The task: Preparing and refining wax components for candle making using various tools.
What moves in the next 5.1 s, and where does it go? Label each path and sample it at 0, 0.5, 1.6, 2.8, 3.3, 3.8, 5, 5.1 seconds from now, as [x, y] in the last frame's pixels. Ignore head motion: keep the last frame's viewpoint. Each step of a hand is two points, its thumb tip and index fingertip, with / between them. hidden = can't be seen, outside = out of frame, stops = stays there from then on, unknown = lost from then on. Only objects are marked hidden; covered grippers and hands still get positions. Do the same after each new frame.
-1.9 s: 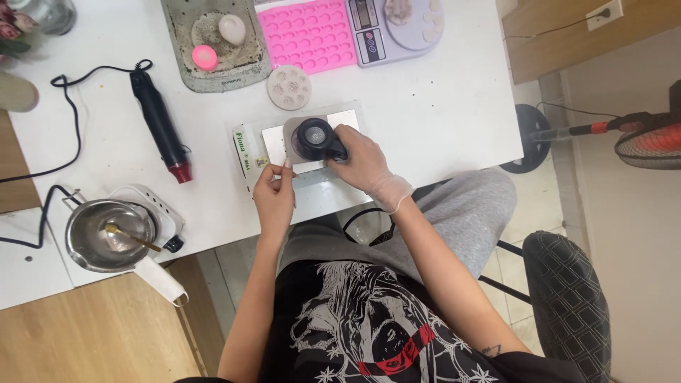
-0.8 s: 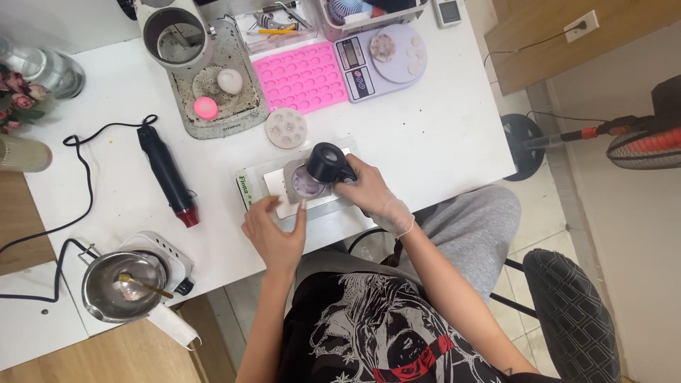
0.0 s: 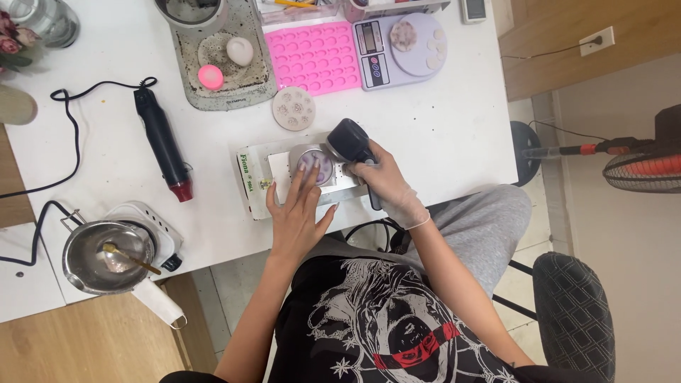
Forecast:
black handheld fan: [355, 150] [359, 149] [345, 155] [341, 163] [346, 160] stops
left hand: [334, 204]/[317, 194] [328, 202]/[314, 192] [332, 196]/[310, 173] [338, 187]/[298, 151] [339, 193]/[297, 159] [339, 196]/[299, 162] [332, 190]/[294, 152] [332, 190]/[293, 151]
right hand: [353, 168]/[346, 151] [355, 167]/[349, 147] [345, 174]/[346, 159] [341, 181]/[350, 164] stops

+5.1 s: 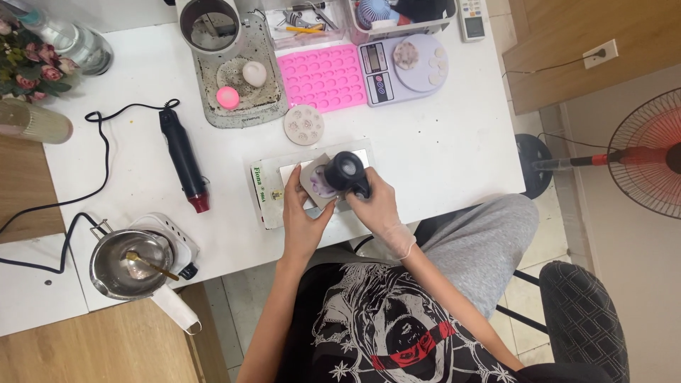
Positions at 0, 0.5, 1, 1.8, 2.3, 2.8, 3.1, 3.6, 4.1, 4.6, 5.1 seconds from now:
black handheld fan: [349, 174] [351, 174] [376, 172] [389, 188] [401, 194] [413, 192] [421, 187] [423, 179] [411, 176] [393, 165] [393, 164]
grey square mold with purple wax: [320, 181] [325, 181] [340, 181] [358, 186] [340, 172] [346, 159] [339, 132] [329, 92] [322, 84] [315, 76] [315, 76]
small round pink mold: [227, 97] [227, 97] [227, 97] [227, 97] [227, 97] [227, 97] [227, 97] [227, 97] [227, 97] [216, 101] [261, 103]
left hand: [335, 201]/[297, 164] [343, 197]/[310, 155] [352, 198]/[322, 158] [326, 183]/[356, 178] [329, 186]/[330, 184] [336, 177]/[331, 171] [333, 151]/[321, 142] [335, 113]/[309, 87] [331, 114]/[308, 74] [243, 126]/[203, 101] [272, 120]/[249, 99]
right hand: [349, 191]/[357, 179] [352, 190]/[359, 178] [371, 190]/[373, 176] [385, 206]/[392, 193] [394, 200]/[388, 188] [407, 198]/[405, 178] [414, 194]/[414, 174] [417, 182]/[417, 166] [402, 178]/[406, 170] [391, 174]/[402, 167] [391, 174]/[410, 162]

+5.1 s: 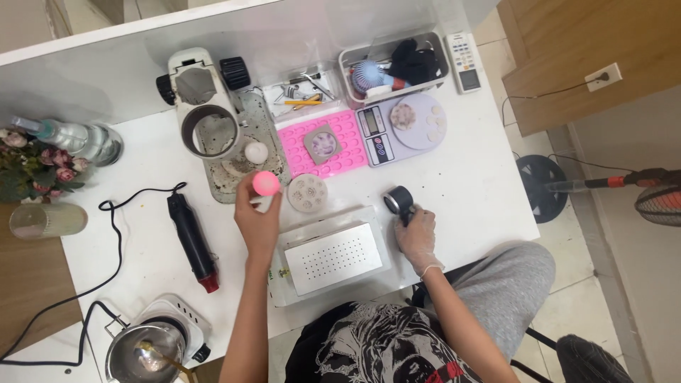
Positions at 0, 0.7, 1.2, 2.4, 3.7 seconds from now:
black handheld fan: [402, 207] [432, 230] stops
small round pink mold: [266, 183] [475, 210] [465, 204] [457, 201] [464, 201]
left hand: [278, 190]/[255, 173] [465, 243]/[438, 180] [458, 183]/[447, 185] [444, 177]/[438, 182] [452, 174]/[440, 192]
right hand: [401, 218]/[420, 204] [484, 185]/[454, 193] [482, 174]/[458, 197] [469, 178]/[440, 187] [472, 175]/[448, 200]

